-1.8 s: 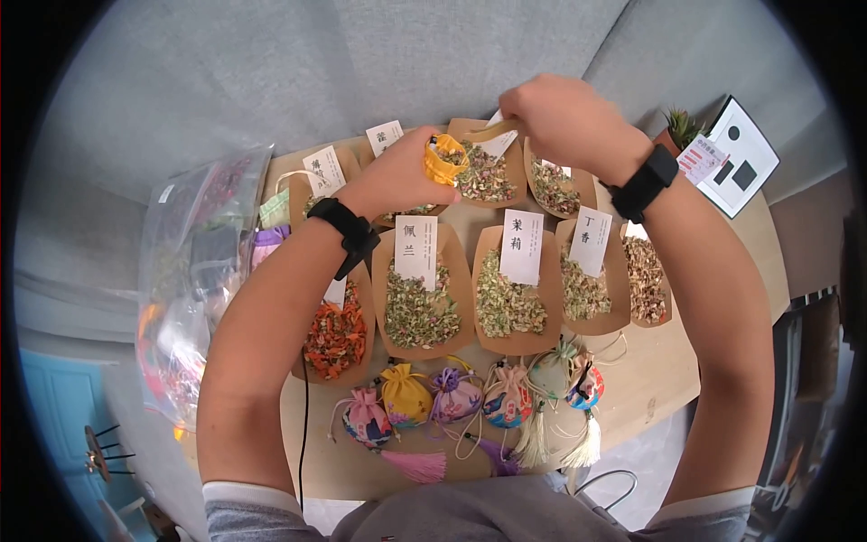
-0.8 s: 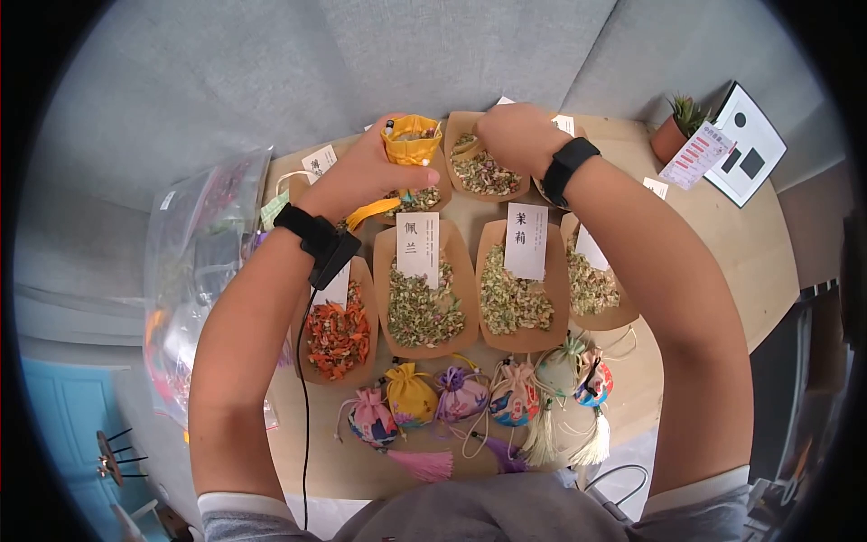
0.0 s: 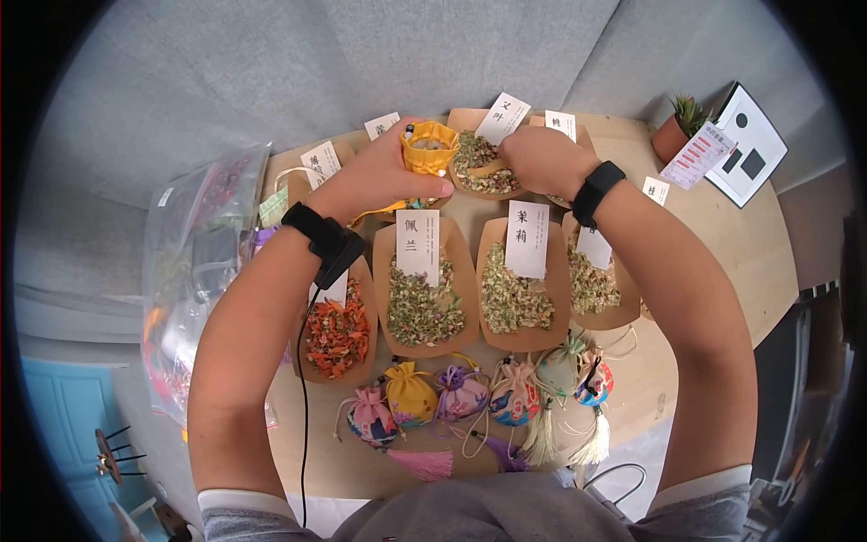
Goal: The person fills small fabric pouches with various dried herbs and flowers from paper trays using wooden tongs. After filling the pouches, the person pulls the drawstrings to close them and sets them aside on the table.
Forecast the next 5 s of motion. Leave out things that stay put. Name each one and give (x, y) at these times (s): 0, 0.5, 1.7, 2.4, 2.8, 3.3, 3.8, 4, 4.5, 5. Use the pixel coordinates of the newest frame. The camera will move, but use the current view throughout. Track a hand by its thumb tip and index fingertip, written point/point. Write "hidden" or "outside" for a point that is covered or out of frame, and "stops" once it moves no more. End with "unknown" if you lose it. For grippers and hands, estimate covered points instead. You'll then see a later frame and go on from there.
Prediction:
yellow drawstring pouch with tassel: (429, 148) (448, 150) (440, 149) (438, 150) (445, 152) (441, 146) (434, 147) (433, 147) (436, 149) (449, 150)
wooden tongs: (490, 168) (511, 147) (516, 159) (495, 177) (514, 153) (459, 127) (514, 162) (504, 167) (499, 178) (514, 123)
left hand: (453, 189)/(442, 136) (467, 185)/(453, 139) (461, 185)/(445, 138) (457, 186)/(443, 141) (463, 186)/(449, 141) (467, 179)/(447, 131) (460, 181)/(438, 133) (459, 182)/(438, 135) (460, 183)/(440, 135) (469, 186)/(452, 143)
right hand: (522, 168)/(517, 164) (544, 141)/(533, 135) (541, 162)/(545, 162) (524, 177)/(523, 177) (541, 149)/(536, 147) (502, 108)/(495, 103) (539, 159)/(539, 157) (529, 168)/(530, 167) (529, 176)/(522, 174) (549, 122)/(540, 116)

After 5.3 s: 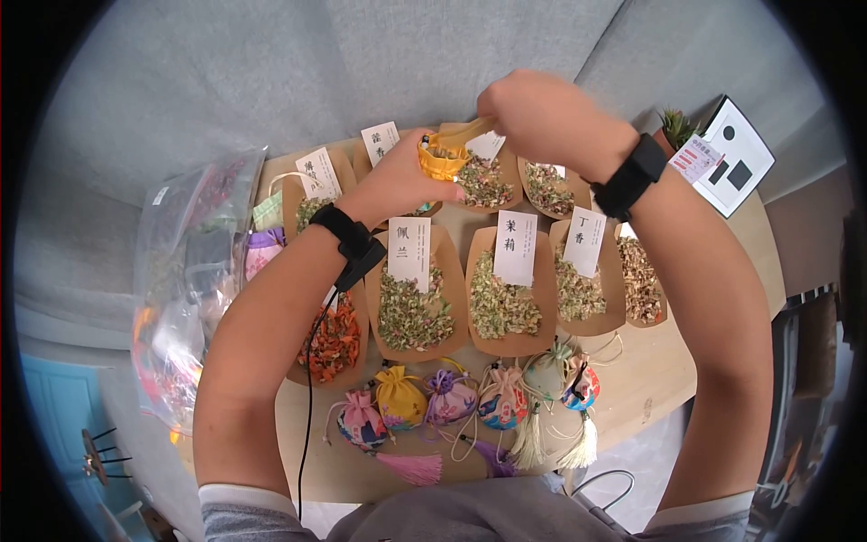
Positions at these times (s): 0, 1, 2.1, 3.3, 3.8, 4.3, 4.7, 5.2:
wooden tongs: (470, 131) (495, 187) (469, 133) (491, 179) (488, 185) (503, 128) (478, 121) (490, 177)
right hand: (515, 120)/(506, 114) (520, 191)/(522, 190) (513, 124)/(508, 117) (515, 180)/(514, 177) (514, 188)/(510, 183) (542, 126)/(530, 121) (516, 115)/(507, 109) (516, 182)/(515, 176)

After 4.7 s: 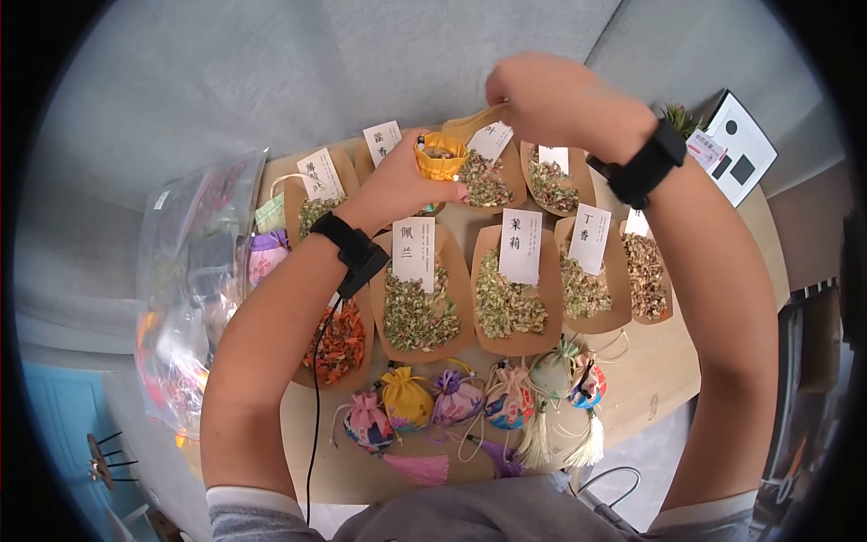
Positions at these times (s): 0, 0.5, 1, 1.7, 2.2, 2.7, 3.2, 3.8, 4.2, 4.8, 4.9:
yellow drawstring pouch with tassel: (440, 157) (434, 156) (429, 156) (439, 161) (391, 145) (273, 298) (397, 509) outside outside (565, 520) (584, 504)
wooden tongs: (481, 119) (493, 175) (493, 184) (507, 149) (436, 91) (277, 246) (470, 476) (592, 529) (614, 491) (607, 470) (635, 447)
left hand: (465, 190)/(444, 146) (461, 189)/(440, 146) (457, 188)/(435, 144) (462, 194)/(440, 147) (432, 173)/(395, 125) (352, 313)/(250, 229) (351, 512)/(340, 479) outside outside outside/(507, 535) outside/(527, 515)
right hand: (519, 113)/(510, 106) (520, 179)/(518, 174) (515, 181)/(509, 178) (539, 146)/(531, 140) (483, 89)/(473, 75) (291, 345)/(308, 297) (424, 501)/(431, 482) (571, 533)/(560, 535) (597, 498)/(583, 508) outside/(566, 496) (563, 511)/(597, 471)

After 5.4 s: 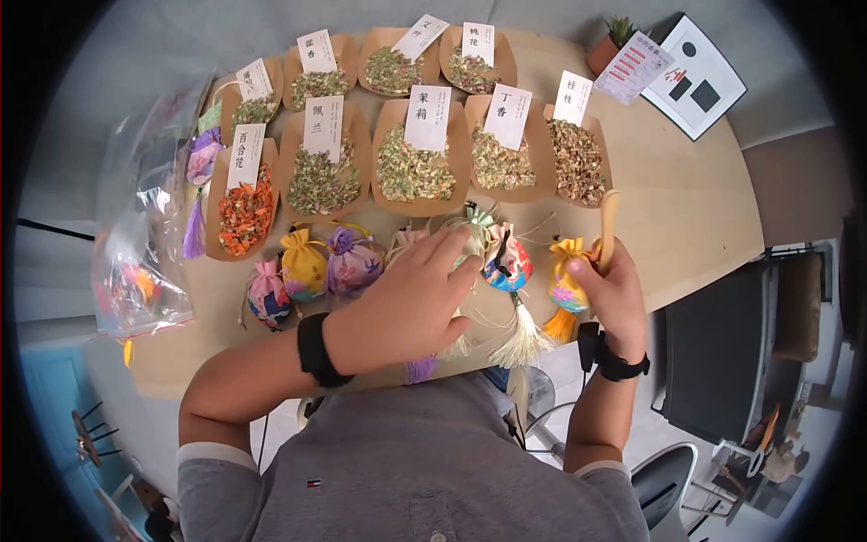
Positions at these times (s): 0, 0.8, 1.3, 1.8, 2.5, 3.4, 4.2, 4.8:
yellow drawstring pouch with tassel: (570, 275) (553, 253) stops
wooden tongs: (608, 233) (622, 225) (568, 237) (549, 255) (139, 292) (115, 175) (329, 79) (324, 78)
purple drawstring pouch with tassel: (205, 157) (205, 157) (211, 152) (196, 161) (197, 344) (138, 221) (211, 103) (243, 104)
left hand: (464, 324)/(480, 263) (350, 277)/(345, 223) (201, 148)/(200, 120) (181, 155)/(180, 145) (175, 372)/(164, 364) (165, 215)/(113, 186) (219, 123)/(208, 85) (242, 128)/(236, 84)
right hand: (570, 259)/(584, 252) (613, 242)/(610, 244) (561, 251)/(573, 242) (537, 278)/(555, 262) (168, 326)/(158, 288) (121, 213)/(141, 198) (350, 68)/(348, 66) (347, 69)/(345, 67)

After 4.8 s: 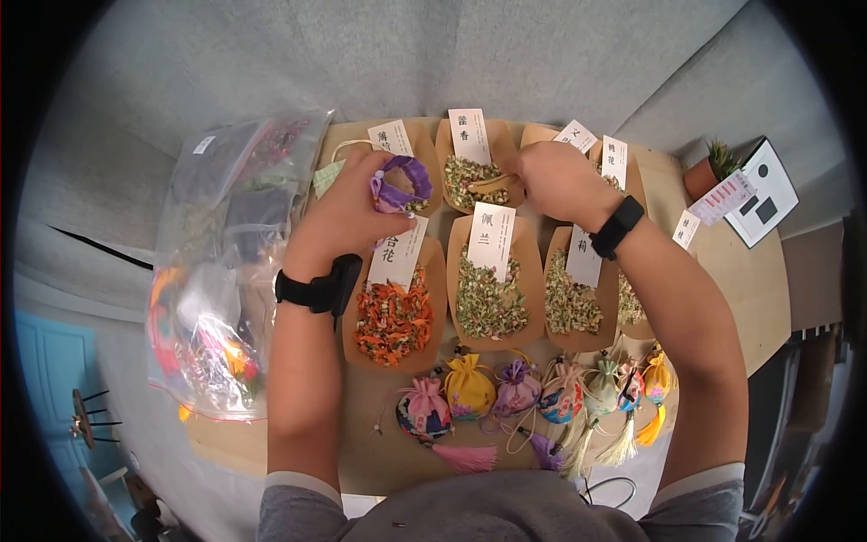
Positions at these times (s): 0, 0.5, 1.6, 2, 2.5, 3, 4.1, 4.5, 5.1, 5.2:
wooden tongs: (497, 183) (438, 163) (494, 187) (487, 184) (473, 144) (477, 167) (484, 181) (485, 146) (476, 179) (471, 188)
right hand: (527, 183)/(521, 177) (494, 148)/(484, 139) (525, 181)/(518, 177) (517, 185)/(513, 179) (515, 139)/(509, 134) (518, 159)/(509, 152) (520, 179)/(508, 174) (525, 143)/(517, 139) (509, 164)/(504, 160) (506, 177)/(502, 173)

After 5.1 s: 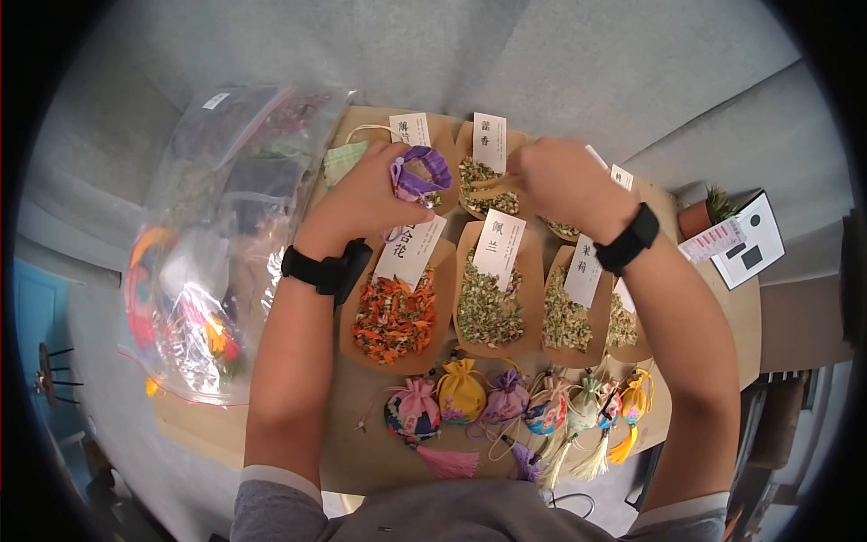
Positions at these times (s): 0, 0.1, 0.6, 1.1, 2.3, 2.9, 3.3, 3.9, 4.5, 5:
wooden tongs: (499, 187) (489, 195) (511, 191) (500, 193) (502, 196) (508, 198) (508, 193) (464, 158) (505, 184) (519, 173)
right hand: (534, 179)/(528, 174) (526, 190)/(522, 185) (542, 194)/(538, 196) (530, 198)/(520, 190) (532, 196)/(529, 186) (537, 200)/(534, 200) (540, 199)/(534, 192) (522, 156)/(513, 149) (536, 185)/(533, 183) (552, 171)/(546, 167)

